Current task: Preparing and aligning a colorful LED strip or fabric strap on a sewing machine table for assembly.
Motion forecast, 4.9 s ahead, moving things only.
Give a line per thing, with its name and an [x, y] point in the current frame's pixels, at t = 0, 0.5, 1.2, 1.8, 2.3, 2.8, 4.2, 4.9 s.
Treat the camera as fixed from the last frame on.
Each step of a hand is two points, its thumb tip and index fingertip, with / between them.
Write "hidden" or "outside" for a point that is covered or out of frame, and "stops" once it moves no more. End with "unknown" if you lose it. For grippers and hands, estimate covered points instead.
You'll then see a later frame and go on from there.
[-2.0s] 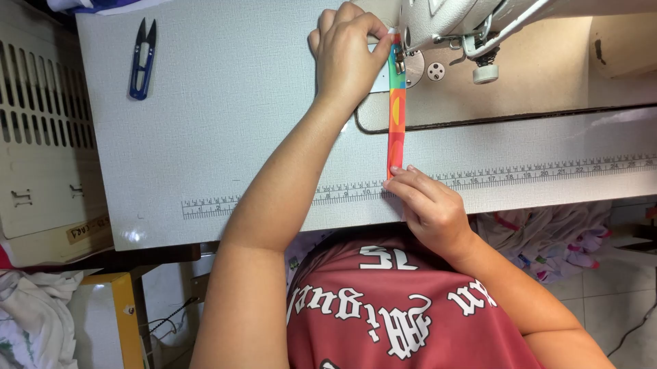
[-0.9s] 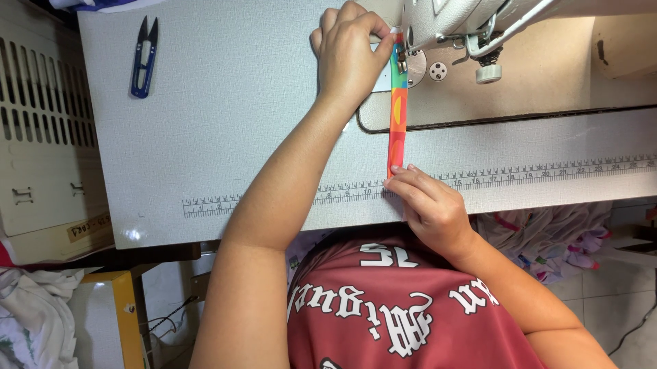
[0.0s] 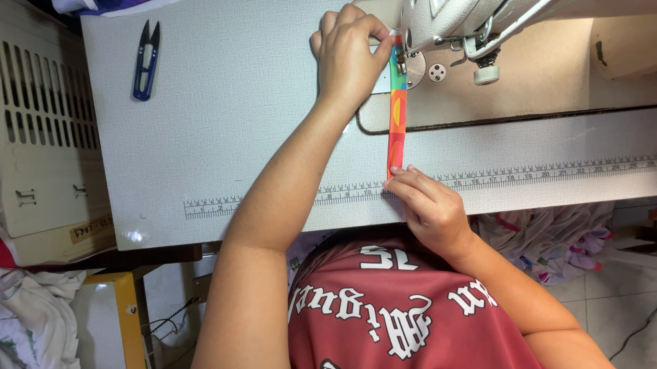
colorful fabric strap: [397, 112] [397, 111] [399, 102] [397, 95] [394, 93] [395, 99] [408, 132] [404, 128]
left hand: [391, 41]/[386, 45] [390, 38]/[384, 43] [382, 17]/[373, 20] [373, 14]/[357, 14] [364, 41]/[394, 26] [356, 40]/[381, 11] [413, 183]/[396, 145] [405, 191]/[394, 146]
right hand: [408, 189]/[389, 187] [410, 187]/[389, 183] [401, 154]/[390, 151] [406, 131]/[384, 123] [406, 126]/[382, 119] [396, 140]/[383, 127] [406, 233]/[399, 233] [407, 169]/[416, 149]

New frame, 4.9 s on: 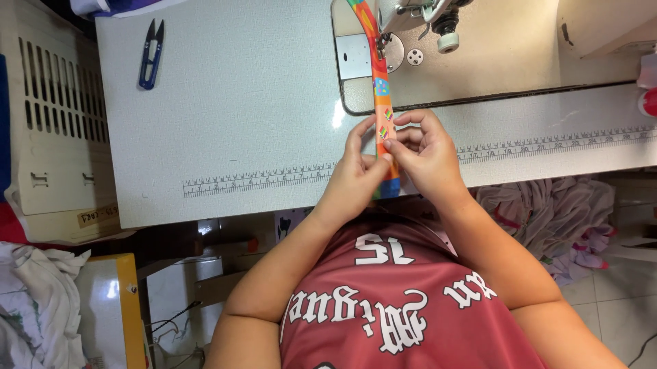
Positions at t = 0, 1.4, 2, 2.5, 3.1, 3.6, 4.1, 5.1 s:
colorful fabric strap: [383, 100] [381, 101] [384, 98] [382, 97] [382, 97] [390, 96] [395, 93] [381, 101]
left hand: [385, 158]/[375, 119] [386, 136]/[364, 111] [375, 105]/[371, 96] [368, 45]/[373, 12] [366, 46]/[371, 12] [366, 48]/[371, 11] [363, 49]/[372, 13] [384, 84]/[365, 58]
right hand: [388, 141]/[396, 122] [395, 132]/[394, 112] [377, 141]/[374, 113] [385, 152]/[385, 122] [392, 157]/[385, 128] [406, 151]/[402, 135] [418, 140]/[410, 129] [392, 141]/[382, 132]

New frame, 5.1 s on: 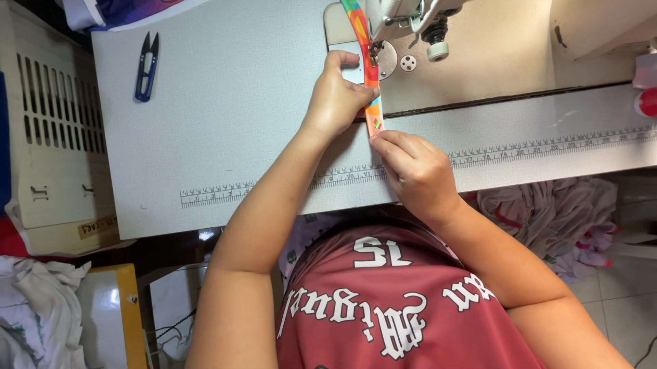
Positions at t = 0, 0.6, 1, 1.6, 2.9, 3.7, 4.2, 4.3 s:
left hand: [377, 91]/[358, 66] [368, 82]/[354, 70] [352, 61]/[355, 8] [337, 60]/outside stops

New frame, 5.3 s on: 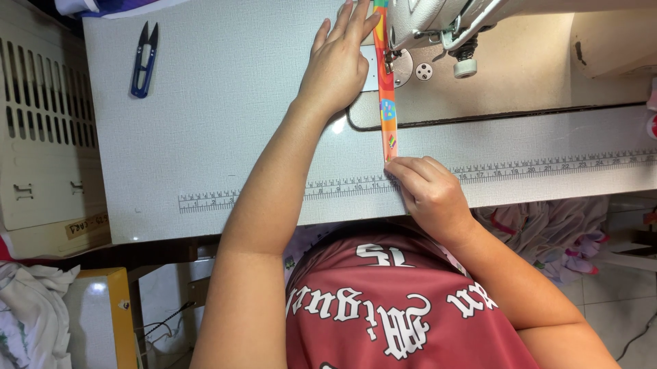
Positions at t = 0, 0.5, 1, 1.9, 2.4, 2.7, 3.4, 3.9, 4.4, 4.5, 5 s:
colorful fabric strap: [388, 110] [388, 109] [386, 101] [387, 99] [386, 95] [388, 92] [387, 84] [389, 94] [396, 97] [393, 100] [395, 117]
left hand: [352, 63]/outside [352, 63]/outside [352, 58]/outside [368, 58]/outside [383, 74]/[369, 2] [380, 65]/outside [376, 47]/outside [352, 27]/outside outside outside [399, 155]/[377, 118]
right hand: [395, 172]/[388, 166] [395, 173]/[388, 165] [393, 164]/[385, 158] [391, 136]/[382, 128] [392, 123]/[381, 111] [397, 118]/[383, 104] [399, 114]/[382, 96] [393, 134]/[380, 115] [404, 162]/[409, 129] [408, 170]/[418, 131] [403, 192]/[406, 161]

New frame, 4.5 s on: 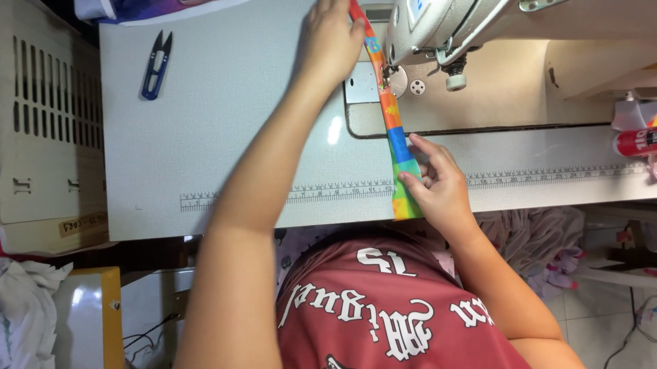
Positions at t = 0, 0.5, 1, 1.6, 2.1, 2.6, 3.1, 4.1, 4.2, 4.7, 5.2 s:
colorful fabric strap: [390, 111] [392, 125] [390, 125] [389, 125] [390, 126] [389, 125] [388, 125] [390, 126] [389, 123] [387, 116] [387, 115]
left hand: [360, 21]/[352, 2] [395, 160]/[375, 126] [398, 166]/[374, 127] [384, 161]/[378, 128] [391, 162]/[376, 123] [393, 165]/[373, 121] [392, 168]/[378, 129] [355, 74]/[376, 49] [351, 64]/[374, 39] [320, 7]/outside [332, 20]/outside
right hand: [403, 175]/[412, 139] [398, 195]/[401, 165] [403, 190]/[411, 160] [392, 193]/[406, 145] [396, 195]/[405, 157] [398, 154]/[396, 130] [391, 155]/[391, 131] [397, 159]/[390, 134] [394, 162]/[387, 135] stops

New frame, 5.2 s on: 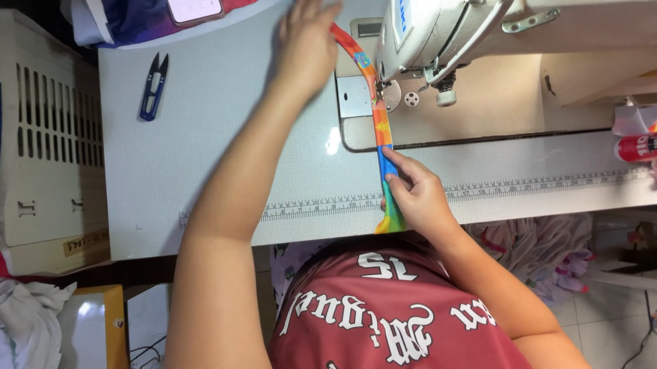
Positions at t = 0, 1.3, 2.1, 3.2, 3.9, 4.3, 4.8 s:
colorful fabric strap: [382, 128] [388, 152] [384, 165] [385, 168] stops
left hand: [325, 36]/[340, 0] [398, 192]/[384, 158] [389, 219]/[373, 171] [395, 260]/[395, 236] [376, 159]/[386, 138] [373, 163]/[386, 138] [354, 86]/[358, 53]
right hand: [389, 176]/[383, 149] [392, 232]/[406, 189] [392, 244]/[400, 231] [393, 213]/[381, 205] [392, 205]/[383, 204] [391, 204]/[382, 203] [393, 210]/[385, 205]

